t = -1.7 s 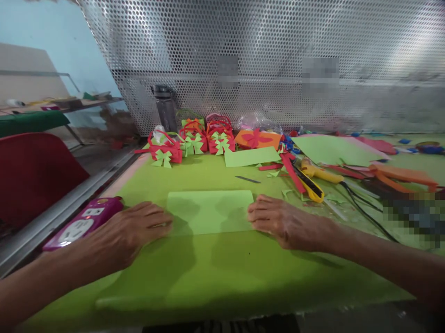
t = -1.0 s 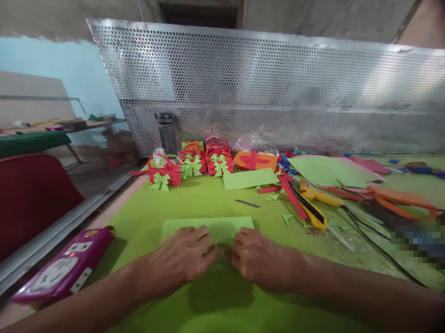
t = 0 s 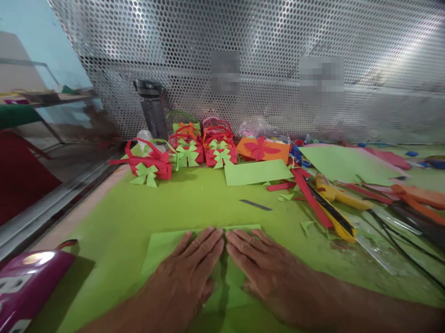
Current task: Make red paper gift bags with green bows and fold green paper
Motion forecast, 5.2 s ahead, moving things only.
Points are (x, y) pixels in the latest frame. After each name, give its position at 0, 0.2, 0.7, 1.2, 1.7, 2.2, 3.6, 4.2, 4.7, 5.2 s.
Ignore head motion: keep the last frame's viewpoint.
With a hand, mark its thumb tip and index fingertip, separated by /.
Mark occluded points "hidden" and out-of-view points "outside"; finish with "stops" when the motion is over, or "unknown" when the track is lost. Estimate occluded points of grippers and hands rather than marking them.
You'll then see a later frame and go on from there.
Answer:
light green paper sheet: (209, 264) (207, 263) (210, 256) (208, 258) (207, 266) (207, 268) (213, 254) (213, 261) (208, 266) (211, 265)
left hand: (200, 270)/(225, 243) (206, 273)/(225, 241) (223, 287)/(224, 237) (223, 287)/(222, 237) (194, 281)/(189, 231) (199, 300)/(195, 237) (224, 295)/(212, 233) (222, 295)/(211, 234) (221, 237)/(213, 239) (182, 235)/(179, 231)
right hand: (241, 283)/(224, 249) (241, 290)/(225, 245) (239, 283)/(238, 228) (231, 292)/(227, 233) (226, 302)/(220, 244) (226, 314)/(222, 244) (248, 222)/(252, 221) (228, 244)/(231, 238) (229, 242)/(230, 237) (230, 245)/(235, 242)

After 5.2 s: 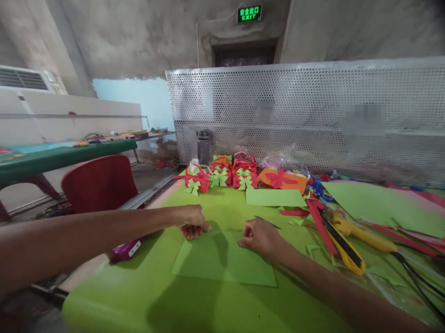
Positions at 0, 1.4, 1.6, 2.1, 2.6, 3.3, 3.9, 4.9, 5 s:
light green paper sheet: (227, 255) (227, 257) (228, 256) (222, 255) (226, 253) (228, 245) (228, 239) (230, 238) (231, 246)
left hand: (211, 228)/(208, 227) (217, 245)/(221, 233) (216, 243)/(220, 233) (192, 236)/(187, 242) (214, 281)/(219, 260) (216, 244)/(213, 260) (225, 205)/(218, 211) (222, 207)/(222, 212) (223, 209)/(231, 204)
right hand: (243, 243)/(246, 243) (230, 233)/(240, 233) (244, 233)/(253, 235) (266, 235)/(276, 242) (271, 294)/(266, 295) (262, 259)/(263, 263) unknown

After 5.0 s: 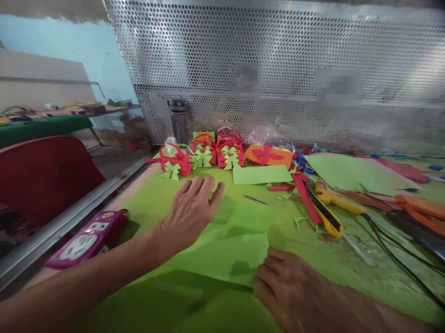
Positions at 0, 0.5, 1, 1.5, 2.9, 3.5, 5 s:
light green paper sheet: (221, 235) (223, 228) (220, 240) (222, 216) (224, 219) stops
left hand: (208, 196)/(218, 189) (222, 243)/(221, 230) unknown
right hand: (258, 289)/(264, 297) (280, 282)/(270, 289) (252, 305)/(233, 240) (238, 237)/(251, 241) (239, 228)/(247, 236) (239, 230)/(247, 236) (251, 230)/(259, 236)

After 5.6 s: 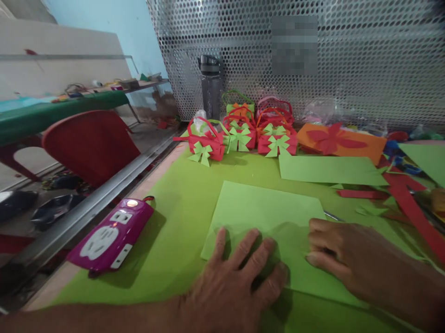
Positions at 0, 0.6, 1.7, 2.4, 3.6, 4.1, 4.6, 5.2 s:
light green paper sheet: (273, 231) (272, 231) (263, 225) (267, 225) (270, 233) (273, 231) (272, 237) (268, 231)
left hand: (277, 313)/(286, 271) (274, 311)/(284, 271) (272, 324)/(285, 272) outside/(290, 270) outside/(298, 276) (236, 325)/(249, 258) outside/(285, 278) outside/(281, 278)
right hand: (307, 250)/(323, 264) (308, 250)/(322, 264) (346, 253)/(372, 272) (298, 312)/(302, 290) (375, 327)/(357, 295) (310, 279)/(319, 296) (305, 283)/(320, 293) (304, 287)/(329, 296)

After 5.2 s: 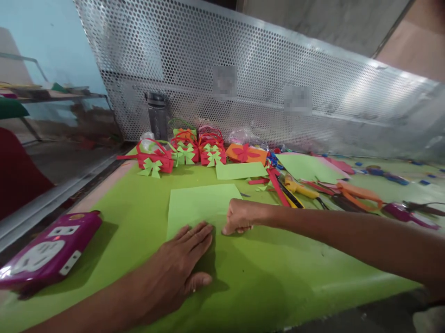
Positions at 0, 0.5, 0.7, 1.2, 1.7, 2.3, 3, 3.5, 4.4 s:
light green paper sheet: (206, 210) (206, 209) (207, 209) (214, 208) (217, 208) (219, 208) (216, 210) (217, 207) (192, 242)
left hand: (209, 284)/(216, 236) (207, 281)/(216, 235) (205, 277)/(216, 236) (202, 233)/(206, 234) (220, 237)/(208, 242) (202, 236)/(186, 241) (172, 233)/(147, 246) (214, 252)/(204, 229) (199, 206)/(218, 194)
right hand: (228, 235)/(237, 232) (254, 230)/(262, 229) (261, 227)/(269, 227) (239, 241)/(234, 238) (235, 252)/(234, 248) (236, 253)/(233, 248) (236, 253)/(230, 247) (233, 274)/(222, 254) (235, 273)/(223, 247)

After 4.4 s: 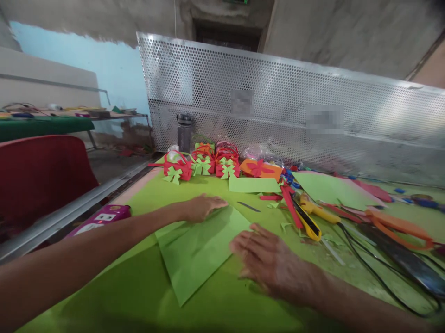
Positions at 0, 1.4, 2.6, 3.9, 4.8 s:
light green paper sheet: (200, 245) (216, 233) (225, 234) (227, 242) (226, 242)
left hand: (210, 213)/(229, 204) (195, 250)/(184, 266) (220, 291)/(223, 241) (216, 270)/(224, 245) (217, 273)/(222, 246)
right hand: (237, 281)/(228, 254) (244, 251)/(250, 261) (244, 237)/(252, 241) (242, 242)/(251, 245) (242, 241)/(250, 245)

